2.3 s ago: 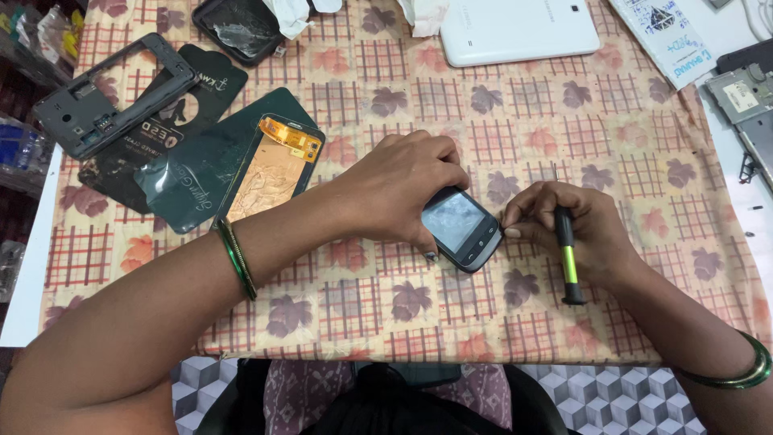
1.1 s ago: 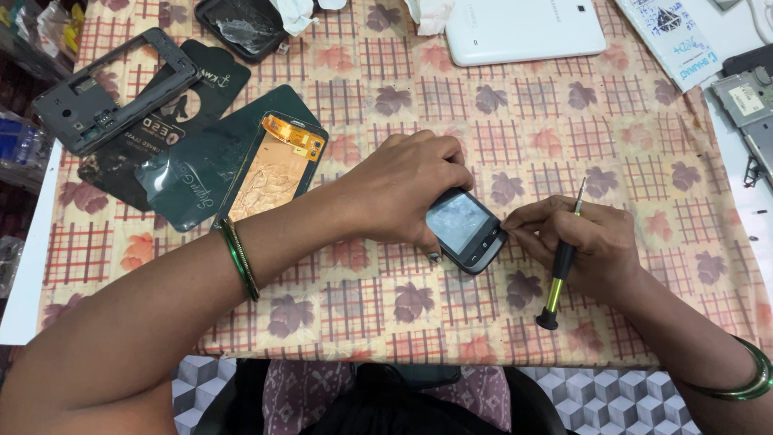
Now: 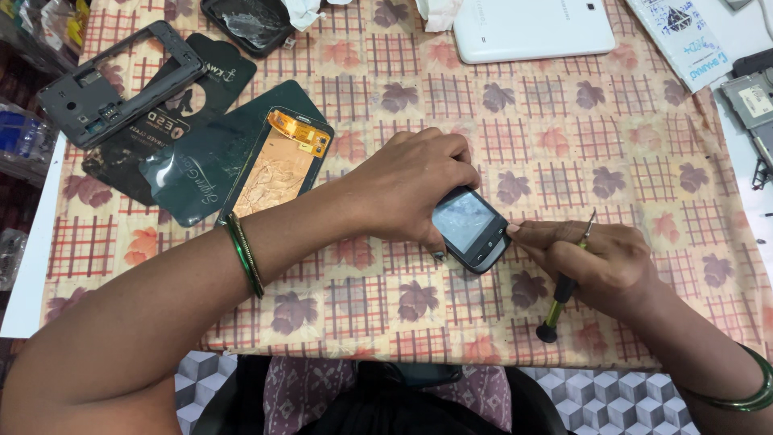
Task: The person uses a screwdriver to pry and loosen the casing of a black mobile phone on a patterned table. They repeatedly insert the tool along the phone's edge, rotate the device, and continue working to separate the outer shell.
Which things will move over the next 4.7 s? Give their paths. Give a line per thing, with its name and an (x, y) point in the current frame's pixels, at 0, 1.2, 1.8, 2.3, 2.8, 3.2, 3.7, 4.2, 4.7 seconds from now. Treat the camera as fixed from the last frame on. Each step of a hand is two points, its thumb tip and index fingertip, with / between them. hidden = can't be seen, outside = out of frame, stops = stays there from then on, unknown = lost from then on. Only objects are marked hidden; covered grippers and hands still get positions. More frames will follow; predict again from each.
black and green screwdriver: (566, 280) (557, 275) (567, 258) (565, 261) (594, 242) (627, 226) (638, 226) (643, 225) (637, 236)
left hand: (433, 251)/(469, 190) (433, 251)/(466, 192) (433, 257)/(467, 191) (433, 257)/(466, 193) (441, 268)/(465, 194) (488, 227)/(486, 206) (498, 226)/(502, 222) (509, 201)/(499, 197) (512, 190)/(509, 190)
right hand: (527, 245)/(560, 264) (515, 235)/(546, 250) (521, 236)/(564, 249) (521, 233)/(560, 248) (540, 214)/(566, 227) (559, 202)/(562, 199) (581, 189)/(562, 194) (591, 191)/(596, 200) (579, 215)/(584, 208)

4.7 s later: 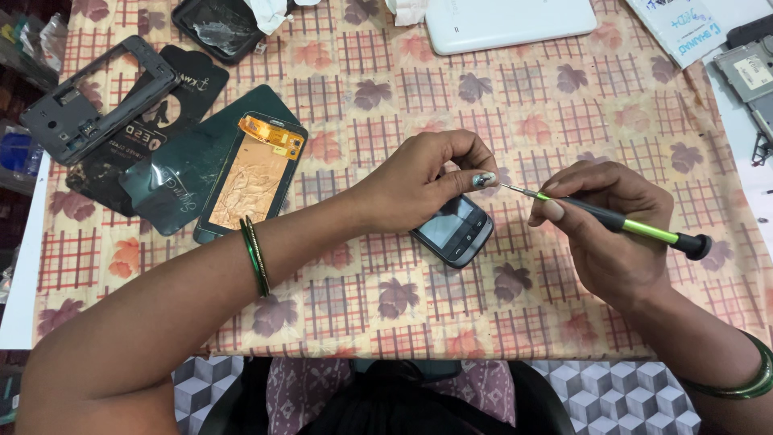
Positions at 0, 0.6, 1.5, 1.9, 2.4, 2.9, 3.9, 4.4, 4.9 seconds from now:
black and green screwdriver: (610, 219) (582, 233) (568, 225) (548, 250) (540, 260) (552, 258) (551, 253) (565, 231) (580, 236)
left hand: (487, 181)/(486, 182) (497, 195)/(495, 192) (448, 215)/(454, 180) (420, 255)/(457, 184) (421, 252)/(455, 184) (421, 257)/(455, 185) (421, 258)/(456, 186) (429, 256)/(453, 183) (485, 226)/(496, 208)
right hand: (552, 201)/(557, 194) (519, 203)/(544, 193) (506, 218)/(528, 207) (507, 225)/(515, 221) (506, 230)/(521, 236) (506, 233)/(528, 234) (503, 229)/(541, 234) (511, 204)/(542, 218) (522, 199)/(564, 210)

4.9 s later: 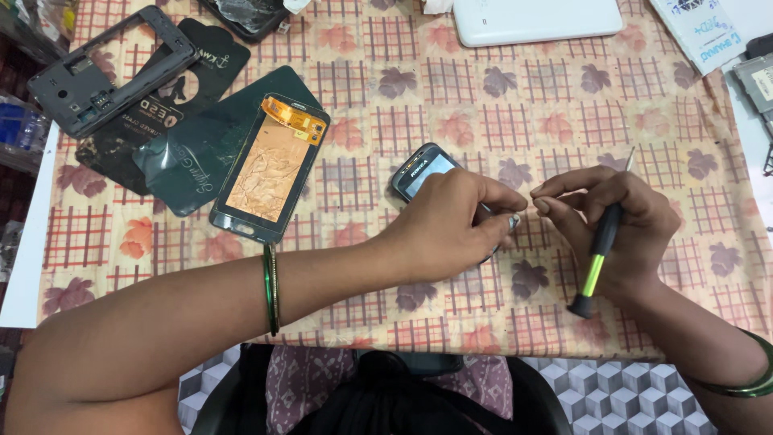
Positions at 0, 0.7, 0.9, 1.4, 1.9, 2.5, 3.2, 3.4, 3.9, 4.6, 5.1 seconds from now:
black and green screwdriver: (604, 238) (608, 238) (600, 258) (590, 233) (578, 250) (571, 258) (566, 270) (568, 270) (586, 257) (582, 244) (576, 241)
left hand: (507, 223)/(517, 205) (520, 224)/(527, 207) (524, 230)/(530, 208) (431, 247)/(493, 170) (432, 244)/(476, 186) (435, 247)/(477, 183) stops
right hand: (545, 197)/(589, 211) (544, 210)/(592, 214) (542, 210)/(593, 227) (533, 209)/(570, 220) (526, 220)/(570, 236) (519, 218)/(564, 238) (525, 226)/(555, 241) (523, 228)/(556, 243) (533, 226)/(576, 240) (531, 221)/(575, 231) (530, 217)/(568, 229)

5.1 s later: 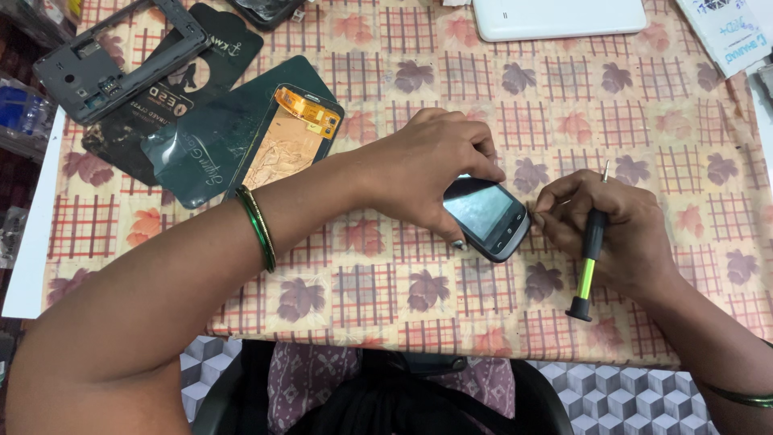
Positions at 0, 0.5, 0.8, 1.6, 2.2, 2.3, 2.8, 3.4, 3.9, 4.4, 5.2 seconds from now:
black and green screwdriver: (592, 244) (621, 242) (607, 254) (630, 261) (623, 258) (619, 262) (629, 250) (628, 228) (601, 240) (587, 256) (577, 266)
left hand: (446, 248)/(492, 179) (526, 214)/(518, 212) (529, 215)/(531, 210) (542, 210)/(537, 207) (541, 209)/(541, 206) (542, 211)/(542, 208) (532, 214)/(539, 210) (427, 256)/(500, 174) (449, 235)/(491, 172) stops
right hand: (544, 219)/(583, 231) (557, 204)/(598, 221) (558, 203)/(602, 228) (563, 215)/(617, 233) (560, 209)/(615, 226) (558, 209)/(619, 236) (562, 195)/(609, 218) (556, 197)/(599, 205) (544, 210)/(590, 223) (536, 214)/(587, 240) (537, 213)/(574, 237)

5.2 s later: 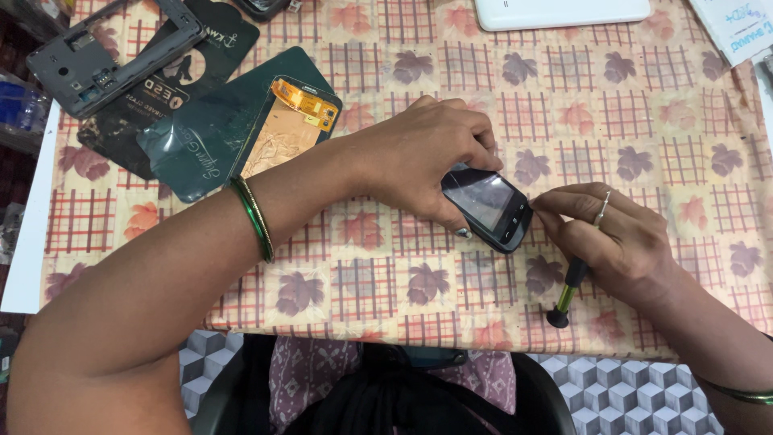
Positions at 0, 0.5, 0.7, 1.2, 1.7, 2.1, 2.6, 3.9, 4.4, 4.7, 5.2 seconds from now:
black and green screwdriver: (579, 263) (593, 261) (602, 260) (605, 257) (642, 223) (699, 201) (629, 249) (604, 254) (595, 250) (581, 254) (578, 262)
left hand: (454, 234)/(489, 174) (456, 231)/(489, 172) (456, 233)/(490, 171) (443, 221)/(493, 170) (443, 227)/(493, 168) (436, 225)/(492, 173) (431, 231)/(486, 170) (442, 246)/(491, 178) (443, 247)/(492, 178) (449, 247)/(493, 179) (452, 249)/(495, 178)
right hand: (539, 210)/(576, 234) (545, 215)/(586, 235) (552, 224)/(566, 217) (552, 220)/(596, 243) (582, 172)/(608, 197) (662, 181)/(623, 188) (551, 224)/(562, 220) (549, 231)/(547, 216) (539, 218)/(547, 206) (536, 221)/(544, 204) (536, 228)/(538, 210)

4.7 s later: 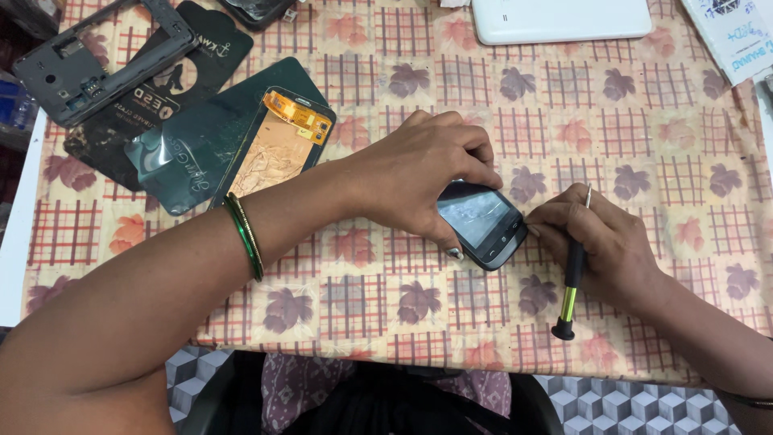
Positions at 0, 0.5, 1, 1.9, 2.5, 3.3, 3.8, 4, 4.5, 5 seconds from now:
black and green screwdriver: (575, 265) (572, 273) (588, 267) (587, 263) (596, 256) (593, 252) (587, 250) (575, 254) (583, 254) (567, 258)
left hand: (444, 256)/(489, 188) (447, 258)/(491, 187) (447, 257)/(490, 187) (448, 256)/(490, 187) (451, 255)/(491, 188) (430, 246)/(480, 182) (428, 247)/(478, 182) (433, 248)/(480, 183) (441, 253)/(483, 184) (446, 254)/(486, 182)
right hand: (531, 231)/(540, 215) (531, 238)/(533, 221) (537, 234)/(543, 219) (537, 228)/(551, 225) (540, 233)/(537, 222) (544, 225)/(547, 217) (549, 222)/(548, 212) (543, 222)/(543, 207) (535, 226)/(534, 214) (536, 222)/(537, 210)

